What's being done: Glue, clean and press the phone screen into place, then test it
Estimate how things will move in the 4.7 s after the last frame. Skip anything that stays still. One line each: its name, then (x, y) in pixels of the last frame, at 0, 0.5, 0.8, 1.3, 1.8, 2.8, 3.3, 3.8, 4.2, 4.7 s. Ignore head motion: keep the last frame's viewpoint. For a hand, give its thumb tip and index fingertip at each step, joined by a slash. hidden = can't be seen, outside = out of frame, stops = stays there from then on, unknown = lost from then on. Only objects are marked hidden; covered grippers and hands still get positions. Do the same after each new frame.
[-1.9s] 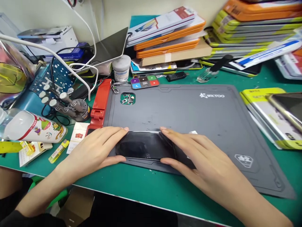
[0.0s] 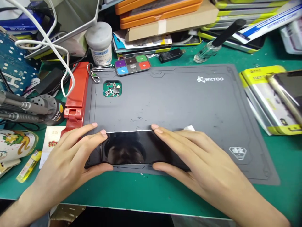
phone screen glass: (134, 148) (135, 146) (136, 146) (137, 145) (137, 146) (130, 156) (128, 157) (130, 153) (129, 157) (126, 163)
left hand: (106, 160)/(105, 137) (105, 158)/(107, 134) (104, 158)/(105, 133) (101, 156)/(104, 131) (105, 156)/(105, 134) (110, 170)/(103, 141) (111, 170)/(104, 139) (108, 165)/(105, 136) (110, 169)/(108, 141) (105, 164)/(105, 148)
right hand: (158, 159)/(157, 129) (157, 158)/(158, 126) (157, 158)/(157, 129) (157, 158)/(158, 129) (158, 158)/(159, 130) (156, 163)/(153, 133) (155, 163)/(149, 136) (157, 161)/(153, 133) (154, 162)/(150, 134) (151, 167)/(145, 142)

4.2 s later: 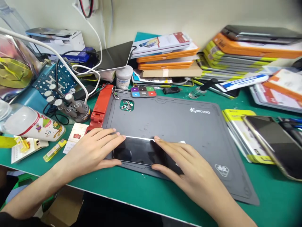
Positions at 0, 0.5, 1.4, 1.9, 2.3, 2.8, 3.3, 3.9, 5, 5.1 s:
white cleaning wipe: (182, 143) (182, 143) (178, 154) (162, 152) (163, 150) (155, 150) (132, 147) (159, 154) (144, 158) (159, 161)
phone screen glass: (138, 151) (134, 160) (129, 159) stops
left hand: (121, 160)/(123, 138) (116, 157)/(119, 144) (109, 157)/(116, 150) (106, 158)/(114, 153) (108, 159)/(116, 153) stops
right hand: (156, 163)/(155, 139) (153, 166)/(151, 143) (187, 172)/(180, 162) (168, 167)/(161, 162) (165, 170)/(157, 161) (153, 171)/(145, 160) (128, 166)/(121, 154) (156, 174)/(149, 160) (150, 178)/(139, 162) (163, 179)/(150, 164)

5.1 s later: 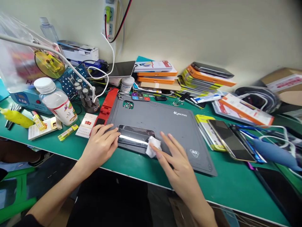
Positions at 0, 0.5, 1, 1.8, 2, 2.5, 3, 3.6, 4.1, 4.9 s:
white cleaning wipe: (152, 146) (138, 144) (130, 142) (133, 143) (128, 141) (127, 141) (138, 138) (138, 124) (148, 132) (155, 144)
left hand: (116, 138)/(121, 134) (117, 138)/(121, 135) (110, 136)/(115, 137) (110, 135)/(114, 137) (111, 135)/(115, 136) (111, 135)/(115, 136) (110, 134)/(115, 136) (111, 133)/(114, 134) (110, 135)/(114, 137) (113, 138)/(117, 140)
right hand: (156, 155)/(147, 144) (142, 153)/(136, 142) (130, 151)/(125, 140) (135, 150)/(127, 141) (132, 149)/(124, 140) (133, 148)/(124, 141) (141, 145)/(131, 137) (140, 130)/(133, 126) (153, 141)/(146, 130) (158, 156)/(154, 141)

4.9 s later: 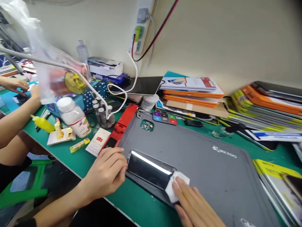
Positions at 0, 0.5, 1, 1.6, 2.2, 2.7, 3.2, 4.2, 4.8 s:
white cleaning wipe: (176, 186) (177, 182) (178, 178) (188, 180) (189, 183) (167, 182) (167, 187) (142, 169) (145, 172)
left hand: (122, 163)/(126, 168) (129, 157)/(136, 155) (135, 164)/(138, 149) (135, 165)/(143, 152) (135, 167)/(146, 156) (135, 169)/(140, 146) (134, 169)/(138, 151) (132, 168)/(127, 161) (131, 169)/(130, 163)

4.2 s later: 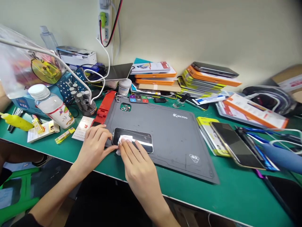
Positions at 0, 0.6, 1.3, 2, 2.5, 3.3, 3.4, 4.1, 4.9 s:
white cleaning wipe: (124, 143) (127, 144) (140, 141) (151, 144) (151, 144) (132, 141) (131, 140) (133, 140) (149, 138)
left hand: (117, 145)/(111, 140) (115, 146)/(114, 141) (117, 147)/(116, 144) (113, 143)/(117, 139) (117, 144)/(120, 137) (117, 145)/(122, 136) (116, 144)/(120, 132) (117, 142)/(119, 127) (117, 143)/(119, 127)
right hand: (127, 156)/(120, 143) (134, 158)/(124, 145) (134, 150)/(137, 136) (151, 152)/(148, 143) (149, 153)/(148, 143) (129, 152)/(129, 141) (130, 153)/(128, 141) (129, 153)/(128, 141) (144, 147)/(144, 138)

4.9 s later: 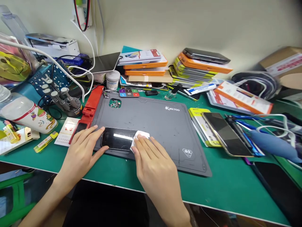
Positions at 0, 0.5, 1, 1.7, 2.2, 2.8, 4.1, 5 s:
white cleaning wipe: (140, 139) (140, 135) (140, 154) (137, 154) (139, 158) (140, 156) (107, 149) hidden
left hand: (105, 146)/(106, 130) (105, 146)/(105, 131) (103, 148)/(107, 136) (103, 150)/(107, 141) (104, 151)/(107, 142) (102, 149)/(108, 142) (98, 152)/(106, 146) (102, 154)/(105, 146)
right hand: (135, 149)/(134, 138) (133, 142)/(135, 132) (139, 167)/(134, 155) (140, 169)/(137, 154) (145, 167)/(139, 156) (142, 166)/(140, 155) (111, 163)/(103, 150) unknown

